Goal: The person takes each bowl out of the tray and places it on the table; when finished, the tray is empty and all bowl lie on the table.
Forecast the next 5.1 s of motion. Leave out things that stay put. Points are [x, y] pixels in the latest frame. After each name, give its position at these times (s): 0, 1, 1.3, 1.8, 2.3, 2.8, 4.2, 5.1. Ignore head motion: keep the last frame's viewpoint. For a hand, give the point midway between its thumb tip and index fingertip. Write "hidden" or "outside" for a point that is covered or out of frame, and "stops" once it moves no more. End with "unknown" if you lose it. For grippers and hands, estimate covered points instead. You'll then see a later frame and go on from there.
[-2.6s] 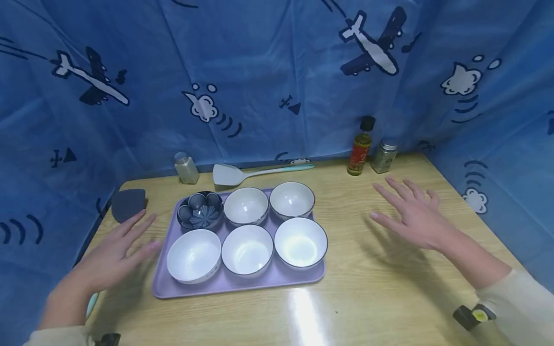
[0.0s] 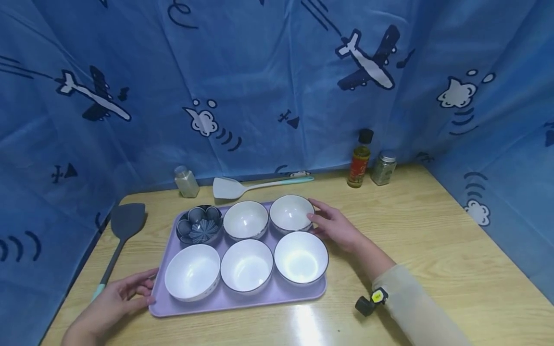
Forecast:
cream bowl with dark rim: [292, 214] [301, 204] [318, 194] [327, 197] stops
right hand: [307, 205] [317, 198] [332, 189] [341, 192] [341, 193] [345, 191] [312, 233] [307, 236]

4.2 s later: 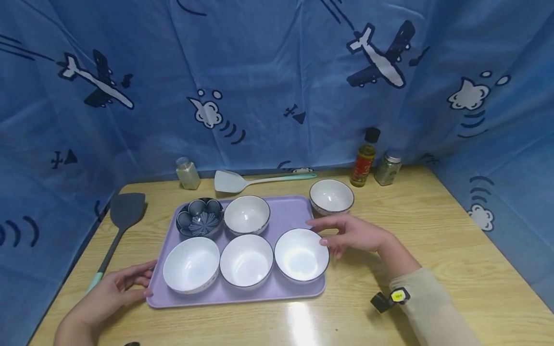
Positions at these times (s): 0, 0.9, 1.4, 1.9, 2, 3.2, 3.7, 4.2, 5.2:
white bowl with dark rim: [301, 256] [302, 256] [326, 225] [366, 190] [369, 189] [376, 191] [375, 192] [373, 194] [369, 193]
right hand: [313, 231] [308, 233] [334, 208] [374, 183] [378, 181] [386, 185] [385, 187] [384, 190] [353, 185]

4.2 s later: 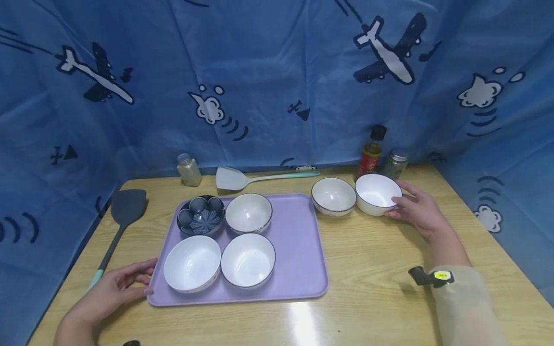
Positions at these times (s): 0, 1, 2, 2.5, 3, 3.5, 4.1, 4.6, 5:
cream bowl with dark rim: [248, 214] [248, 214] [248, 214] [249, 214] [252, 214] [268, 202] [306, 209] [329, 228] [345, 231]
right hand: [389, 189] [357, 184] [286, 198] [265, 203] [268, 202] [283, 192] [320, 200] [341, 216] [356, 218]

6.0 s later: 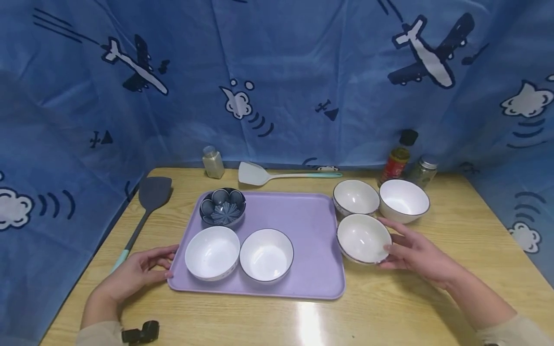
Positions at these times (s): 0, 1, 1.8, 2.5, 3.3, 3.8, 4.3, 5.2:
white bowl with dark rim: [267, 256] [267, 256] [267, 256] [266, 256] [271, 257] [289, 250] [346, 231] [428, 232]
right hand: [375, 229] [382, 217] [306, 214] [279, 236] [283, 239] [301, 232] [355, 215] [432, 217]

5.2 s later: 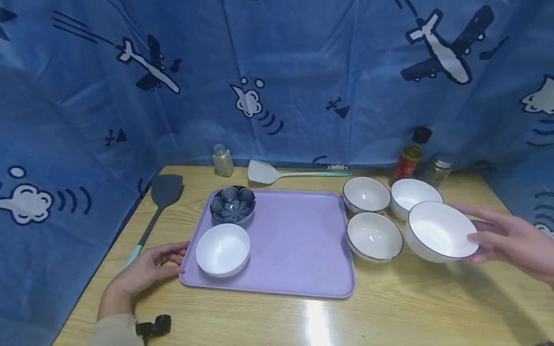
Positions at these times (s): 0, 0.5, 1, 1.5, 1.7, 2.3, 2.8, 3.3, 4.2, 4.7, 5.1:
white bowl with dark rim: [442, 233] [443, 240] [438, 243] [434, 241] stops
right hand: [447, 217] [448, 226] [442, 228] [439, 228] [438, 229] [436, 228] [448, 219] [434, 218] [329, 216] [281, 212] [267, 205]

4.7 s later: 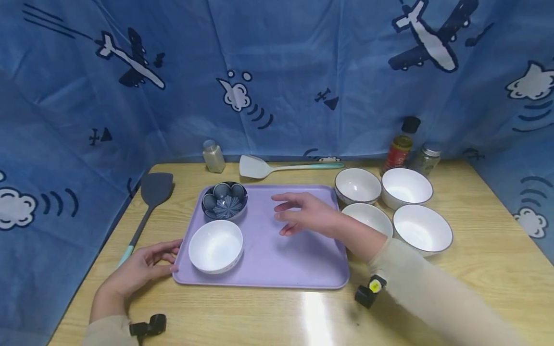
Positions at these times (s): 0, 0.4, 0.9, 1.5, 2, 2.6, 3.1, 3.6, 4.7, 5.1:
dark blue flower-pattern bowl: [224, 201] [224, 201] [224, 201] [225, 202] [235, 200] [245, 203] [268, 213] [300, 236] [365, 276] [375, 278]
right hand: [274, 206] [259, 200] [248, 198] [243, 193] [253, 192] [266, 194] [288, 203] [316, 219] [374, 250] [382, 252]

